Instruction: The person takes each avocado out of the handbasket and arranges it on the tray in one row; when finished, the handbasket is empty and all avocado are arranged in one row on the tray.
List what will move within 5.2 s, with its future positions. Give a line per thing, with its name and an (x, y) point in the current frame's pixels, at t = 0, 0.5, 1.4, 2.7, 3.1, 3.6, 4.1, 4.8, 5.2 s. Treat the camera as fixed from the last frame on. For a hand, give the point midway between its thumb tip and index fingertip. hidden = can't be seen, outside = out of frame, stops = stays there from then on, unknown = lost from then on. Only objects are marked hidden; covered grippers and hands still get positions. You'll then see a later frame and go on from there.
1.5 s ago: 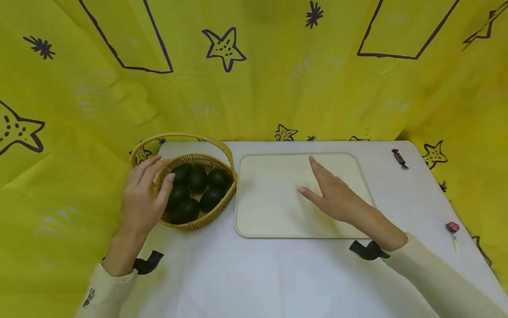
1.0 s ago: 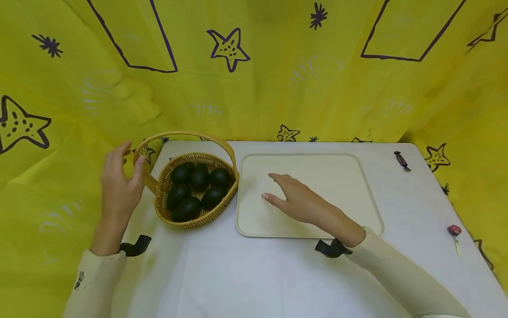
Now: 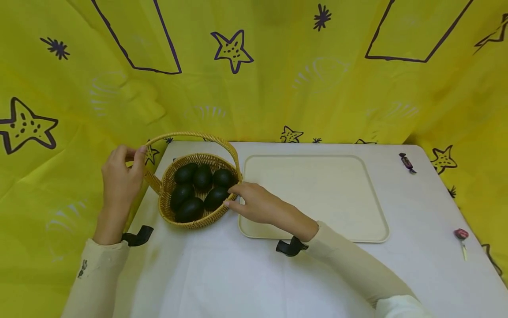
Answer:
right hand: (230, 199) (219, 196) (205, 196) (214, 196) (215, 200) (218, 203) (214, 201) stops

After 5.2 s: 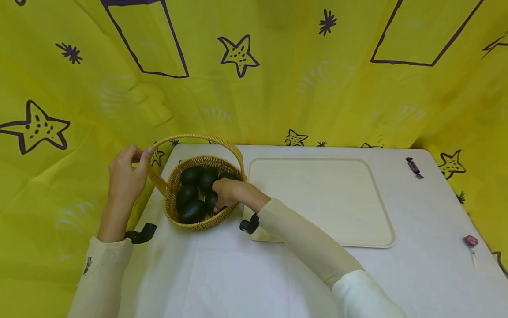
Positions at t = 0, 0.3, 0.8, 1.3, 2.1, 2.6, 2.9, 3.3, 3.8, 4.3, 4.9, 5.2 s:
dark green avocado: (212, 201) (212, 197) (213, 191) (228, 191) (268, 183) (263, 185) (259, 186) (255, 187) stops
right hand: (217, 202) (215, 197) (215, 188) (232, 190) (272, 183) (267, 183) (263, 185) (259, 187) (262, 187) (262, 186) (263, 184) (259, 186)

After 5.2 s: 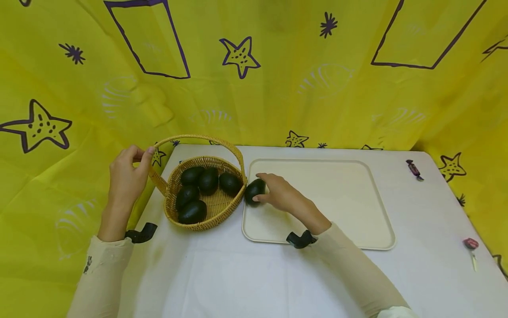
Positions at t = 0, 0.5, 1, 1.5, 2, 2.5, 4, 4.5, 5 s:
dark green avocado: (193, 212) (193, 212) (193, 212) (193, 212) (188, 213) (189, 214) (204, 206) stops
right hand: (259, 187) (236, 193) (206, 202) (193, 206) (196, 211) (194, 213) (212, 211) (210, 209) (207, 207)

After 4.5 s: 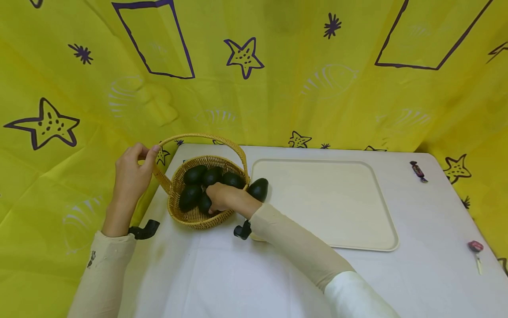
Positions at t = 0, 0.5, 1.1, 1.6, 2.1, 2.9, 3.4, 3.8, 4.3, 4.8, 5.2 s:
dark green avocado: (206, 204) (204, 203) (205, 202) (209, 195) (216, 192) (264, 188) (283, 189) (285, 190) (280, 191) stops
right hand: (213, 208) (210, 205) (211, 205) (212, 194) (222, 191) (268, 189) (290, 189) (292, 190) (287, 191) stops

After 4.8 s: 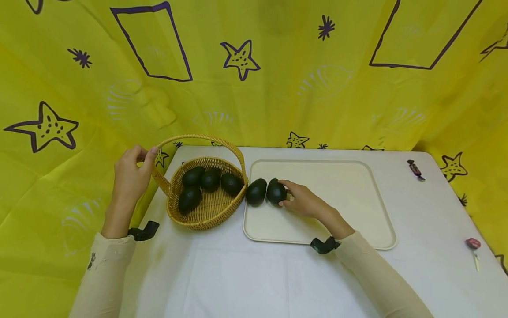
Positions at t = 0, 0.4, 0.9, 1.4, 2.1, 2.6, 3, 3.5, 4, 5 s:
dark green avocado: (233, 184) (233, 184) (233, 184) (233, 184) (233, 184) (233, 184) (233, 184) (226, 186) (220, 188) (218, 187)
right hand: (284, 192) (284, 192) (284, 190) (261, 190) (219, 193) (216, 189) (221, 185) (228, 186) (227, 184) (229, 189)

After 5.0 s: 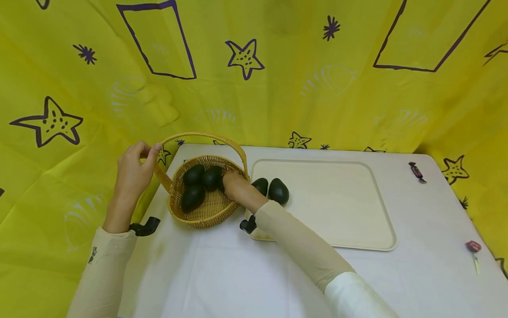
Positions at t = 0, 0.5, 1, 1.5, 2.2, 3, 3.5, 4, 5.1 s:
dark green avocado: (222, 185) (223, 184) (219, 183) (217, 186) (234, 188) (293, 181) (304, 188) (301, 192) (300, 192)
right hand: (231, 188) (232, 186) (227, 185) (224, 183) (239, 187) (302, 182) (313, 188) (309, 191) (308, 193)

